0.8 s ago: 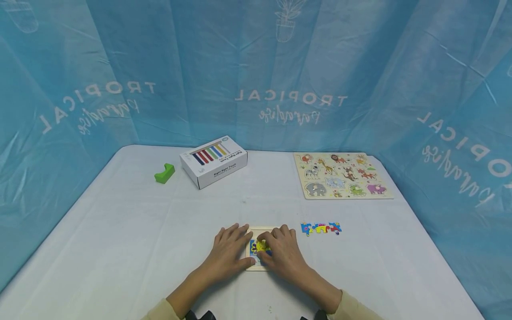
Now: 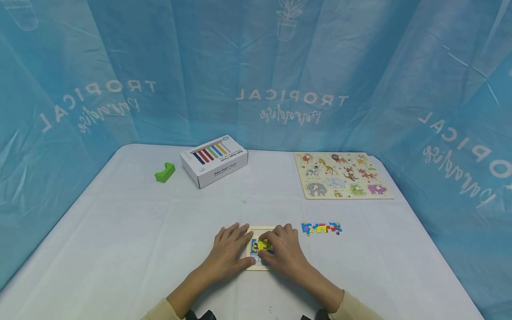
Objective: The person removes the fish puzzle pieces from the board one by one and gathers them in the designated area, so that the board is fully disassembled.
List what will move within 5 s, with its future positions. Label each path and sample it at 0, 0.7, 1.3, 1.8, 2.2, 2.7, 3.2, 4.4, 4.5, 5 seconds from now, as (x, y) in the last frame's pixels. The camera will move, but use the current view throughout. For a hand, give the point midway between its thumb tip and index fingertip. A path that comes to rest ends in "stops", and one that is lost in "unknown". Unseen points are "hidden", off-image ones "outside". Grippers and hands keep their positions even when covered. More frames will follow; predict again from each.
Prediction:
yellow fish-eye puzzle piece: (257, 244) (276, 237) (299, 235) (309, 241) (311, 241) stops
right hand: (254, 244) (272, 238) (296, 237) (306, 241) (308, 243) (308, 244) (296, 242) (265, 245) stops

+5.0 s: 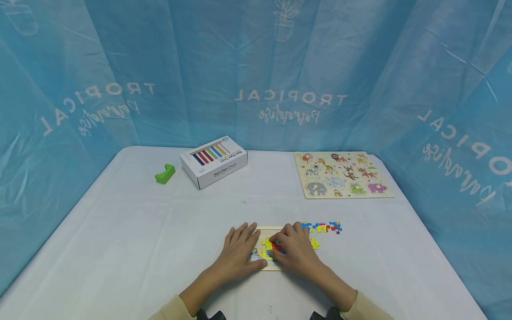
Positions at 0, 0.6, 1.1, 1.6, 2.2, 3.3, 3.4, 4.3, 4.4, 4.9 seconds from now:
yellow and blue fish-body puzzle piece: (267, 247) (267, 247) (267, 247) (267, 247) (267, 246) (267, 245) (267, 245) (275, 242) (278, 241) (301, 237)
right hand: (265, 245) (265, 246) (265, 245) (265, 245) (265, 244) (264, 245) (265, 245) (273, 240) (277, 240) (298, 238)

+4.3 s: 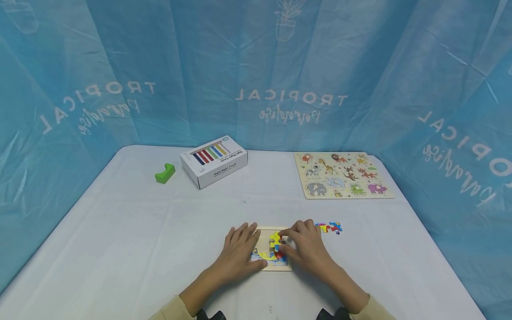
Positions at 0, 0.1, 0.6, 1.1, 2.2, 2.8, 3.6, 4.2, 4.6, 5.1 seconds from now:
yellow and blue fish-body puzzle piece: (275, 242) (279, 241) (301, 237) (318, 241) (324, 243) stops
right hand: (273, 240) (277, 240) (298, 238) (317, 240) (323, 240) (301, 242) (276, 246) stops

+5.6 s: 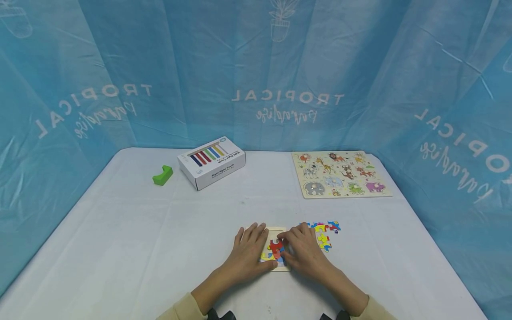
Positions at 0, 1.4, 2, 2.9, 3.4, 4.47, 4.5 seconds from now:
red fish-tail puzzle piece: (276, 246) (311, 237) (331, 238) (339, 241) (339, 241) hidden hidden
right hand: (274, 244) (309, 238) (329, 240) (336, 239) (337, 240) (304, 233) (302, 233)

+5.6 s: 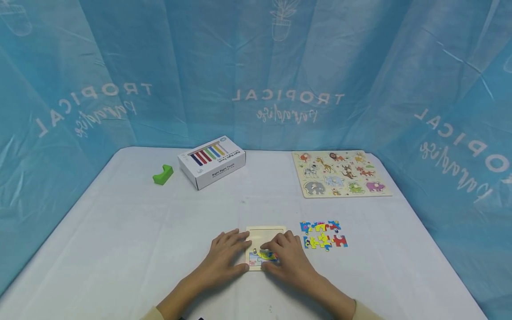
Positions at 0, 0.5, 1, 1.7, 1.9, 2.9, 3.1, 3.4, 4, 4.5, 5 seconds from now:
light blue corner puzzle piece with pink figure: (254, 260) (255, 260) (254, 260) (255, 260) (255, 259) (254, 259) (254, 259) (254, 259) (254, 259) (263, 253) (282, 249)
right hand: (256, 256) (253, 258) (253, 257) (253, 258) (253, 257) (254, 257) (253, 257) (252, 258) (253, 258) (261, 253) (282, 248)

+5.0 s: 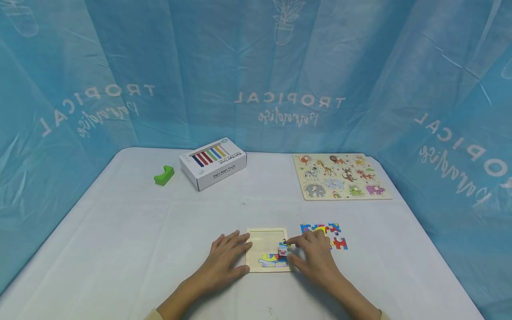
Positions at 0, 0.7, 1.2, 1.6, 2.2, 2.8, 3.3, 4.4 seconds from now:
light blue corner puzzle piece with pink figure: (283, 251) (306, 258) (311, 260) (313, 261) (314, 262) hidden hidden (318, 264)
right hand: (282, 249) (305, 256) (310, 259) (311, 260) (311, 260) (290, 260) (269, 262) (264, 259)

